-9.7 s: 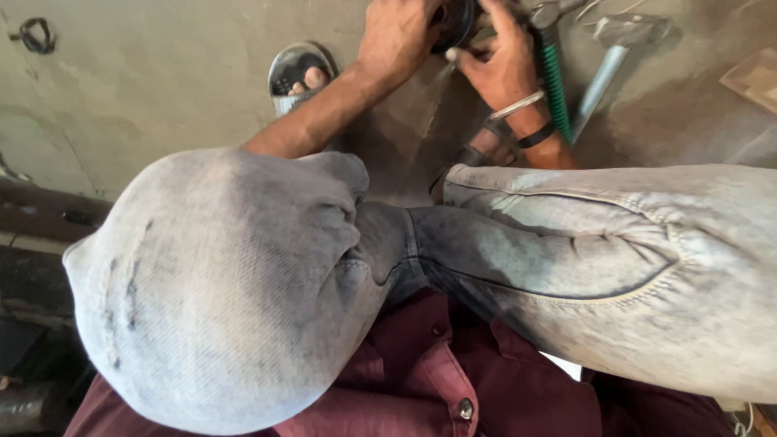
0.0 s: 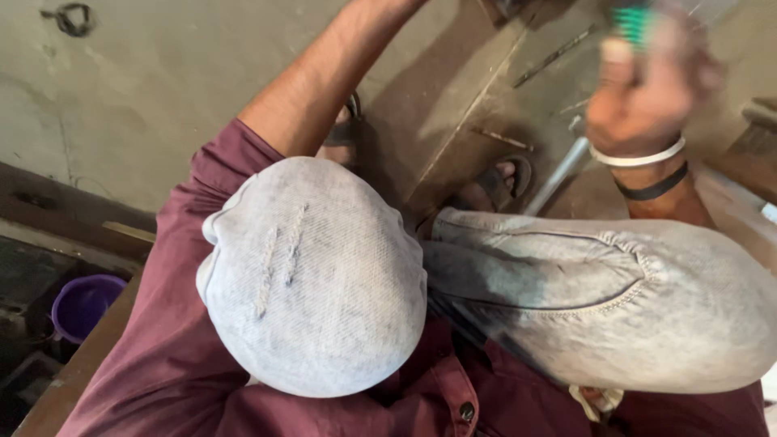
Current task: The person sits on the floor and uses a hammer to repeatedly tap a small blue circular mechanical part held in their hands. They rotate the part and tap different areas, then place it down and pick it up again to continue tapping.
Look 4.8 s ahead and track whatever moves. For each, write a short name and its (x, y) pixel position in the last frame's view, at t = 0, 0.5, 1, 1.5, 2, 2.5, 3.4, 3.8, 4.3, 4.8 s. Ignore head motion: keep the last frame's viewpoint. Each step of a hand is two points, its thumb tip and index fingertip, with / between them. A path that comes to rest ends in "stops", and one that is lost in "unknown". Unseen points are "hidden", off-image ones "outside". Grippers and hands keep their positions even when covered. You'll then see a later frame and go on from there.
blue circular metal housing: hidden hidden (488, 1) (505, 57) (509, 46) (511, 45) (513, 57) (511, 58) (511, 63) (508, 67)
hammer with green ribbed handle: (634, 24) (619, 54) (541, 128) (522, 115) (522, 115) (522, 115) (522, 115) (522, 115) hidden hidden
right hand: (613, 47)/(629, 3) (574, 57)/(574, 37) (523, 126)/(543, 95) (529, 69)/(533, 33) (536, 36)/(535, 22) (533, 29)/(532, 14) (520, 63)/(536, 29) (530, 45)/(542, 24) stops

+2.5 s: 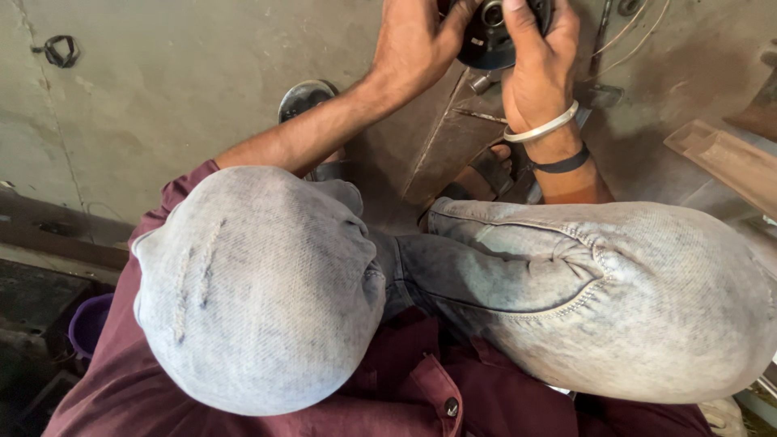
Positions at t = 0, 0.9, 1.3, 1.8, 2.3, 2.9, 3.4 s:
blue circular metal housing: (495, 22) (499, 34) (497, 35) (498, 41) (493, 45) (489, 47) (465, 60)
left hand: outside (471, 5)/(467, 10) (480, 15)/(470, 9) (479, 22)/(468, 18) unknown
right hand: (515, 1)/outside (504, 38)/(518, 1) (515, 19)/outside (519, 17)/(525, 5) (513, 20)/outside (507, 20)/outside (475, 46)/(476, 19)

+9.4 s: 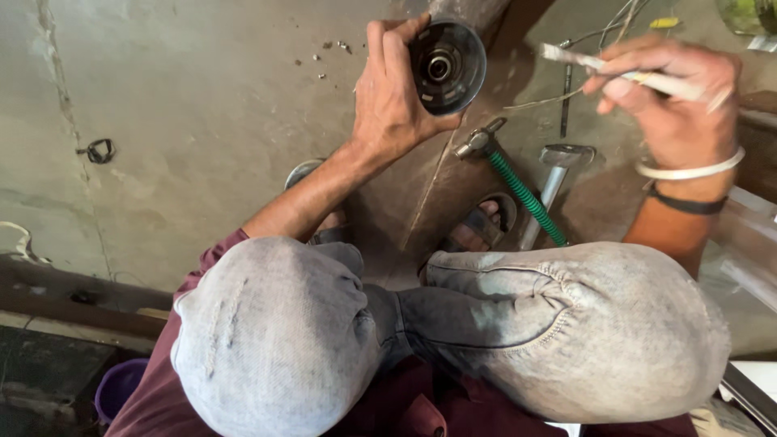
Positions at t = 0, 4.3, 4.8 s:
hammer with green ribbed handle: (517, 186) (707, 132) (660, 76)
right hand: (618, 73)/(615, 65) (629, 117)/(652, 62) (617, 107)/(645, 63)

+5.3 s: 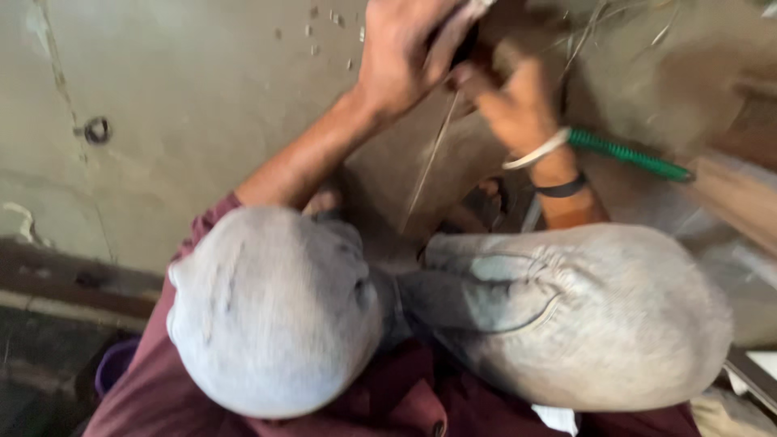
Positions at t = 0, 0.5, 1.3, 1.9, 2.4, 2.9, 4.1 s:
blue circular metal housing: hidden (476, 39) (419, 120) (417, 118) (422, 115) (418, 95) (463, 120)
slim metal punch: hidden (333, 39) (356, 115) stops
small metal rivet: hidden hidden hidden (426, 118) (480, 91) (438, 105) hidden
right hand: (473, 69)/(483, 51) (496, 79)/(489, 49) (438, 119)/(453, 94) (433, 120)/(431, 109) (483, 94)/(484, 86) (442, 110)/(446, 104) (480, 99)/(472, 83)

